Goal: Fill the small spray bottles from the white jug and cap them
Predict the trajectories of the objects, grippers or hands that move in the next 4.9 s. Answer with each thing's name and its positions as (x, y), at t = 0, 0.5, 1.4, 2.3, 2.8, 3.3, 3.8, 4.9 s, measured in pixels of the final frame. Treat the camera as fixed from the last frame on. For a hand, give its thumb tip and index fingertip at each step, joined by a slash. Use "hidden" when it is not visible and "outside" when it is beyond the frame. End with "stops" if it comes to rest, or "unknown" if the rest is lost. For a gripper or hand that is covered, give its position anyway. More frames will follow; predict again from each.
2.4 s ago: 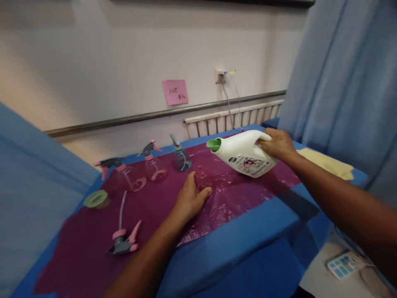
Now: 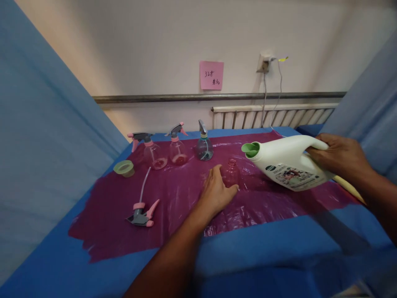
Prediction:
white jug with green spout: (289, 163) (292, 159) (302, 156) (304, 153) stops
left hand: (236, 186)/(222, 165) (229, 182)/(220, 161) stops
right hand: (305, 148)/(310, 151) (307, 144)/(316, 145) (313, 140)/(325, 139) (315, 134)/(328, 132) (316, 133)/(331, 130) stops

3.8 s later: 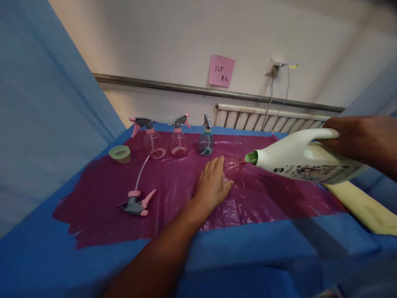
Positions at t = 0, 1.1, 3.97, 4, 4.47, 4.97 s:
clear pink bottle: (231, 169) (231, 169) (233, 177) (232, 176) (228, 175) (225, 174)
pink and grey spray head: (135, 204) (135, 204) (135, 204) (135, 204) (137, 215) (254, 98)
left hand: (229, 181)/(224, 158) (229, 181)/(224, 158) (238, 186)/(225, 164) (239, 188)/(225, 164) (235, 188)/(221, 163) (232, 182)/(220, 161)
right hand: (318, 141)/(332, 140) (319, 139)/(334, 139) (157, 211)/(139, 222) (144, 215)/(127, 223) (140, 213)/(138, 208) (233, 116)/(241, 103)

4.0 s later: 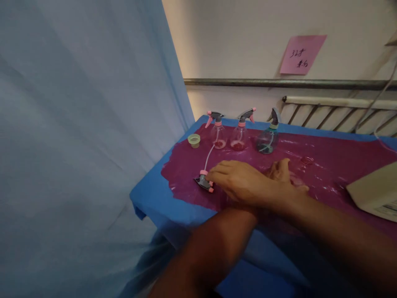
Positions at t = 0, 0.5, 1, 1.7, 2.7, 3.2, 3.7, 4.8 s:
clear pink bottle: (298, 175) (292, 172) (289, 170) (291, 167) (300, 168) (302, 167) (303, 170) (305, 172)
pink and grey spray head: (205, 181) (204, 182) outside (322, 142) (337, 146) (341, 145) (327, 151) (320, 143)
left hand: (306, 190)/(288, 159) (300, 188)/(284, 158) (298, 180)/(283, 155) (302, 178)/(290, 155) (308, 182)/(294, 153) (310, 181)/(296, 151) (312, 185)/(305, 148) (314, 186)/(311, 149)
right hand: (215, 183)/(203, 185) (206, 182)/(204, 178) (345, 96)/(366, 77) (308, 150)/(314, 142) (321, 153)/(315, 149) (323, 153)/(320, 148) (316, 156)/(322, 149) (322, 157)/(325, 137)

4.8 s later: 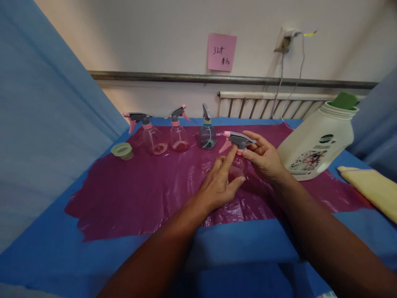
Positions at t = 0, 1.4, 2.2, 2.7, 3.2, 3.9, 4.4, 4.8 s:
pink and grey spray head: (239, 141) (243, 137) (246, 136) (244, 137) (245, 137) (246, 136) (242, 136) (237, 138)
left hand: (244, 179)/(236, 146) (242, 180)/(232, 144) (242, 179)/(229, 145) (241, 178)/(236, 145) (240, 178)/(236, 145) (241, 179)/(237, 144) (237, 175)/(227, 142) (238, 174)/(226, 156)
right hand: (241, 153)/(243, 134) (246, 150)/(244, 135) (247, 151)/(245, 137) (243, 152)/(242, 138) (234, 155)/(245, 136) (245, 151)/(244, 132) (237, 150)/(249, 134) (226, 154)/(241, 142)

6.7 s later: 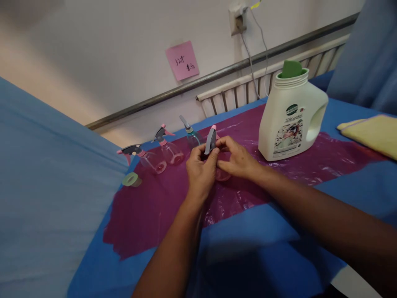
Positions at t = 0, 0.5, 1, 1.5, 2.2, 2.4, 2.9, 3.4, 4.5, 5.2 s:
clear pink bottle: (221, 168) (221, 168) (222, 168) (221, 168) (221, 170) (223, 170) (221, 171) (222, 169) (228, 135) (224, 130)
pink and grey spray head: (211, 141) (211, 140) (212, 140) (212, 141) (213, 142) (216, 142) (218, 143) (220, 141) (225, 112) (220, 111)
teal spray bottle with grey head: (192, 136) (192, 136) (192, 136) (192, 136) (192, 136) (192, 136) (192, 136) (192, 136) (192, 136) (195, 143)
left hand: (216, 150)/(212, 146) (214, 150)/(213, 144) (213, 152)/(212, 140) (213, 152)/(212, 141) (215, 156)/(206, 140) (219, 154)/(210, 141) (168, 187)/(167, 178) (143, 209)/(136, 202) (135, 212)/(131, 207) (128, 214)/(127, 208)
right hand: (214, 161)/(215, 148) (213, 162)/(216, 149) (215, 162)/(216, 148) (215, 163)/(216, 149) (216, 164)/(216, 150) (218, 165)/(219, 150) (216, 164)/(221, 149) (214, 155)/(224, 150) (226, 122)/(228, 113) (192, 135)/(195, 124)

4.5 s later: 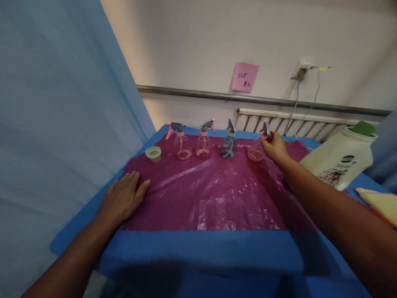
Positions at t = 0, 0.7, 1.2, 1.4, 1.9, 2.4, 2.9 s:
clear pink bottle: (256, 151) (262, 145) stops
teal spray bottle with grey head: (229, 144) (229, 145) (248, 157) (249, 168) stops
left hand: (148, 182)/(140, 175) (143, 180)/(138, 174) (134, 176)/(132, 171) (120, 174)/(121, 167) (236, 170)/(227, 148) (250, 173)/(246, 164) (254, 175)/(252, 162)
right hand: (263, 140)/(266, 133) (229, 136)/(234, 128) (248, 148)/(253, 137) (247, 160)/(252, 147) (245, 158)/(250, 150) (249, 164)/(255, 145) (249, 165)/(261, 142)

